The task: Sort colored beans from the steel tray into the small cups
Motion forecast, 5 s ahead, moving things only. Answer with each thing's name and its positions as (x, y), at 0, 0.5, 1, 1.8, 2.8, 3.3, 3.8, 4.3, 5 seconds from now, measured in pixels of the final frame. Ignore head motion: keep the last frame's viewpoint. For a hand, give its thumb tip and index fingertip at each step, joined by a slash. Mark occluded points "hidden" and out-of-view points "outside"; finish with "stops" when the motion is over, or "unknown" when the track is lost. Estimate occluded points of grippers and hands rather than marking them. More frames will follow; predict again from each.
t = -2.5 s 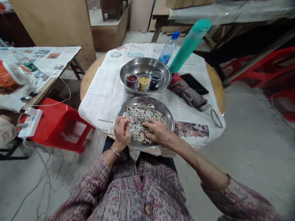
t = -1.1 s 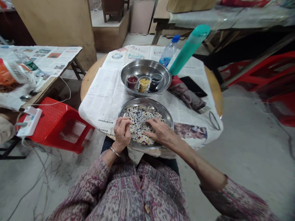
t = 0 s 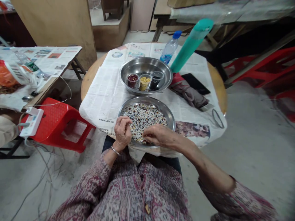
left hand: (127, 123)/(132, 124) (128, 123)/(132, 124) (127, 122)/(131, 125) (127, 123)/(131, 125) (127, 123)/(132, 125) (128, 122)/(132, 125) (128, 122)/(132, 125) (133, 131)/(137, 121) (144, 129)/(145, 114)
right hand: (147, 137)/(146, 142) (148, 118)/(146, 114) (142, 124)/(140, 128) (156, 76)/(154, 76) (150, 91)/(149, 93) (145, 114)/(143, 115) (153, 121)/(146, 119) (154, 126)/(151, 125) (160, 128)/(153, 124)

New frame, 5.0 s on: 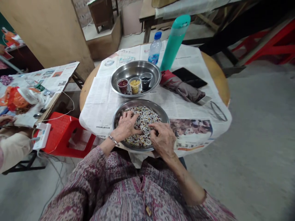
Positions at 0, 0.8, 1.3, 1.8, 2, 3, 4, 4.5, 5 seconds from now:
mixed colored beans: (143, 123) (138, 119) (141, 124) (142, 127) (141, 128) (141, 127) (143, 129) (143, 127) (134, 123)
left hand: (141, 132)/(139, 117) (144, 137)/(153, 136) (136, 132)/(134, 121) (142, 119)/(149, 116) (146, 124)/(144, 108) (144, 123)/(147, 124) (144, 126)/(148, 119) (138, 119)/(144, 121) (155, 130)/(159, 124)
right hand: (154, 130)/(147, 126) (157, 127)/(150, 124) (155, 127)/(150, 124) (157, 126)/(152, 122) (157, 126)/(152, 121) (161, 126)/(154, 121) (158, 126)/(153, 120) (158, 126)/(154, 119) (161, 125)/(156, 117)

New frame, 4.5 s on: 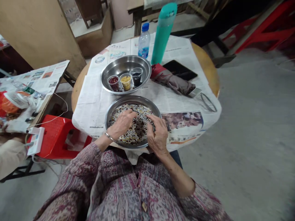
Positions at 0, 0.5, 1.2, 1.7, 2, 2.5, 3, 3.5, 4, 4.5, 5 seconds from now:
mixed colored beans: (136, 125) (127, 121) (131, 121) (130, 118) (128, 125) (129, 125) (130, 123) (130, 120) (129, 125) (132, 121) (130, 122)
left hand: (131, 117)/(137, 119) (148, 127)/(152, 120) (133, 133)/(137, 131) (119, 131)/(122, 130) (117, 133)/(120, 133) (116, 133)/(121, 134) (116, 133)/(121, 133) (116, 131)/(120, 129) stops
right hand: (150, 123)/(146, 116) (152, 122)/(147, 114) (149, 122)/(146, 117) (129, 139)/(123, 136) (134, 119)/(129, 119) (131, 120)/(127, 122) (135, 123)/(130, 123) (127, 127)/(122, 128) (128, 121)/(126, 120) (125, 129)/(119, 129) (131, 125)/(127, 124)

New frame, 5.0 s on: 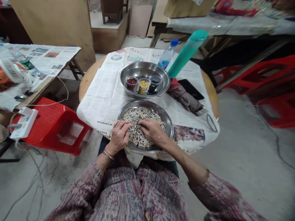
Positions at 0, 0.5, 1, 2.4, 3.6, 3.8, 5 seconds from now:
left hand: (128, 129)/(134, 127) (128, 129)/(134, 127) (128, 128)/(133, 124) (131, 131)/(135, 129) (138, 117)/(142, 116) (138, 123)/(141, 124) (142, 129)/(146, 128)
right hand: (142, 127)/(137, 125) (142, 123)/(138, 121) (142, 127)/(140, 127) (144, 121)/(142, 116) (146, 118)/(141, 116) (147, 124)/(142, 124) (154, 124)/(147, 122)

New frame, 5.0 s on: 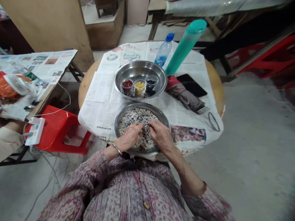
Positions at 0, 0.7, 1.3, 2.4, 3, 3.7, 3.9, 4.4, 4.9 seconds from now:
mixed colored beans: (140, 125) (142, 130) (140, 128) (141, 128) (141, 131) (138, 124) (140, 127) (140, 124) (140, 131)
left hand: (139, 132)/(144, 131) (139, 121)/(143, 120) (134, 133)/(139, 132) (136, 142)/(137, 125) (145, 122)/(149, 119) (147, 142)/(148, 140) (141, 127)/(145, 128) (139, 141)/(141, 136) (149, 125)/(152, 121)
right hand: (150, 127)/(144, 126) (145, 133)/(147, 124) (142, 124)/(137, 122) (148, 128)/(145, 122) (155, 125)/(149, 119) (154, 128)/(145, 122) (154, 126)/(146, 121) (148, 130)/(142, 127) (156, 126)/(150, 118)

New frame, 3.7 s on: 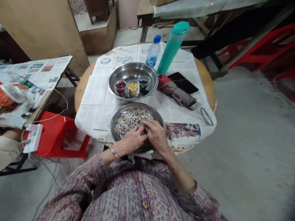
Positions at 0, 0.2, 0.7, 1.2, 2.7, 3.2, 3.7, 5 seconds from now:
mixed colored beans: (134, 124) (136, 127) (136, 124) (136, 131) (135, 125) (138, 127) (138, 127) (134, 127)
left hand: (144, 141)/(145, 139) (137, 127)/(141, 128) (136, 141)/(137, 135) (144, 124)/(147, 121) (140, 137)/(143, 139) (134, 129)/(137, 125) (132, 126)/(138, 127) (146, 128)/(150, 125)
right hand: (149, 127)/(141, 122) (149, 125)/(141, 121) (144, 129)/(138, 127) (151, 125)/(144, 118) (150, 125)/(145, 118) (151, 125)/(144, 119) (151, 125)/(145, 119) (154, 122)/(148, 117)

